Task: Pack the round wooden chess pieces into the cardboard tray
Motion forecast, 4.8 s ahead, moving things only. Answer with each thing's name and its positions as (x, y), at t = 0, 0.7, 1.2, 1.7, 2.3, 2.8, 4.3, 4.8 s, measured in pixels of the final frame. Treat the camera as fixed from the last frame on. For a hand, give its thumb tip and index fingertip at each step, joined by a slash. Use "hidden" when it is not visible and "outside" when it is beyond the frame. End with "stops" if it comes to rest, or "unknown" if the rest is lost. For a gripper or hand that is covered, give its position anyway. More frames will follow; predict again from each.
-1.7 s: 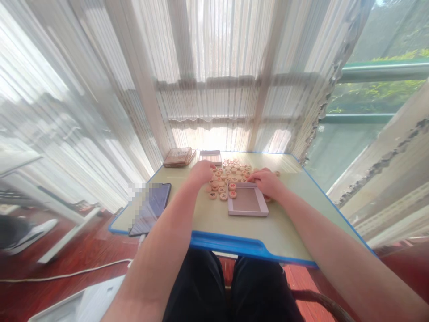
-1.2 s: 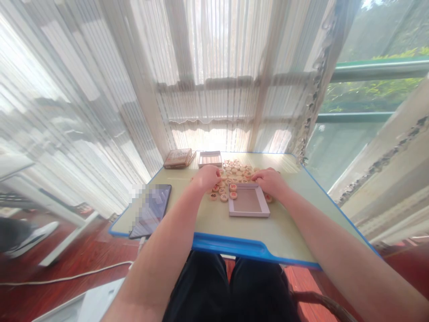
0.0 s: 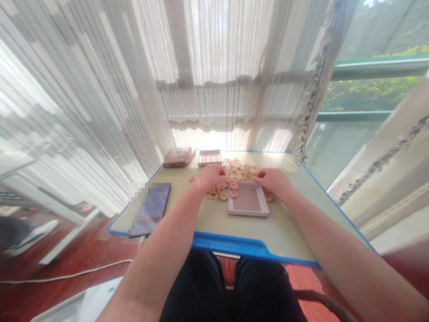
left hand: (222, 179)/(225, 179) (222, 184)/(222, 181) (204, 172)/(208, 165) (204, 174)/(206, 171) (203, 174)/(209, 170) (221, 172)/(225, 173) (243, 171)/(242, 171) (245, 175)/(243, 177)
right hand: (256, 178)/(258, 179) (256, 179)/(255, 175) (260, 177)/(254, 175) (259, 174)/(254, 175) (260, 174)/(255, 175) (255, 176)/(251, 177) (247, 175)/(243, 167) (245, 177)/(243, 173)

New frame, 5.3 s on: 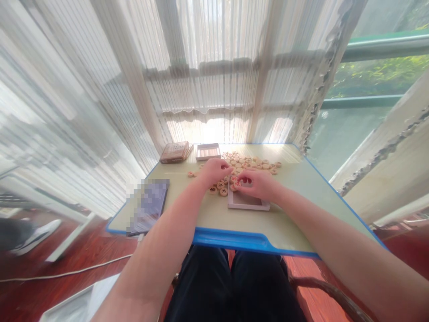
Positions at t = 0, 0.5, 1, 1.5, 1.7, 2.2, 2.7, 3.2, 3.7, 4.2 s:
left hand: (233, 169)/(228, 173) (232, 170)/(227, 178) (234, 176)/(232, 175) (230, 175)/(232, 176) (232, 175)/(232, 176) (234, 176)/(232, 176) (230, 172)/(229, 174) (224, 164)/(227, 159) (220, 162)/(222, 154) (226, 163)/(224, 168)
right hand: (239, 187)/(239, 183) (235, 188)/(236, 187) (242, 181)/(239, 180) (243, 182)/(237, 181) (243, 182)/(237, 181) (242, 182)/(237, 180) (243, 185)/(241, 189) (246, 180)/(243, 182) (233, 161)/(229, 161) (233, 156)/(232, 157)

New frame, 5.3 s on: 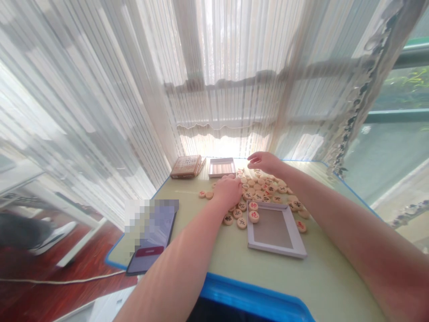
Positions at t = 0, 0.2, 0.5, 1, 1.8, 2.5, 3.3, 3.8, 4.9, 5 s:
round wooden chess piece with red character: (251, 162) (256, 164) (272, 214) (272, 220) (258, 228) (254, 224) stops
right hand: (248, 166)/(247, 161) (255, 171)/(252, 166) (275, 221)/(269, 218) (276, 224)/(269, 217) (262, 231)/(261, 230) (258, 228)/(255, 228) (257, 229)/(255, 229) (258, 228)/(255, 226) (270, 198)/(258, 199) (272, 196)/(261, 198)

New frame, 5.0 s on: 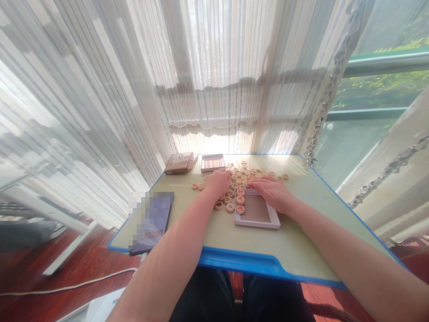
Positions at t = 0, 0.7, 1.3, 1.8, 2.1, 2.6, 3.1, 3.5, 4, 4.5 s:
left hand: (230, 176)/(232, 176) (226, 178)/(231, 177) (228, 177)/(230, 175) (236, 180)/(236, 181) (235, 180)/(236, 178) (226, 178)/(234, 178) (217, 170)/(222, 168) (215, 180)/(219, 176) (220, 178)/(222, 175) (219, 177)/(222, 174)
right hand: (255, 183)/(247, 187) (257, 182)/(251, 188) (257, 183)/(252, 187) (249, 184)/(242, 185) (252, 183)/(246, 186) (253, 183)/(247, 185) (253, 181)/(251, 172) (252, 183)/(248, 178) (253, 183)/(247, 185) (253, 183)/(247, 185)

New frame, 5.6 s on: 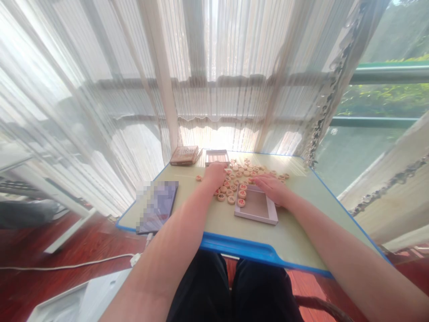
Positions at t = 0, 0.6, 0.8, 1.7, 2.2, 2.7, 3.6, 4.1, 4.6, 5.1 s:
left hand: (223, 171)/(226, 168) (225, 164)/(226, 160) (223, 174)/(225, 172) (227, 183)/(232, 178) (222, 188)/(226, 186) (225, 182)/(223, 185) (212, 183)/(211, 179) (215, 187)/(212, 183) (212, 199)/(215, 187) (211, 194)/(216, 182)
right hand: (255, 179)/(250, 181) (255, 179)/(249, 181) (255, 179)/(250, 181) (255, 180)/(250, 179) (255, 180)/(249, 180) (255, 180)/(250, 180) (254, 185)/(249, 184) (260, 191)/(249, 189) (260, 192)/(248, 190) (258, 191)/(244, 190)

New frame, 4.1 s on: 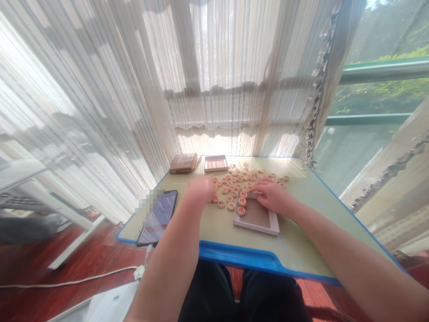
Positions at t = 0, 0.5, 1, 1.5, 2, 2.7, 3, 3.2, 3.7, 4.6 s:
left hand: (214, 194)/(211, 190) (212, 206)/(215, 194) (211, 201)/(215, 188) (232, 184)/(242, 178) (231, 183)/(234, 182) (236, 181)/(236, 184) (236, 183)/(237, 187) (235, 182)/(239, 181) stops
right hand: (260, 195)/(248, 194) (260, 197)/(248, 195) (258, 196)/(244, 195) (252, 191)/(251, 196) (268, 173)/(265, 174) (275, 180)/(271, 179) stops

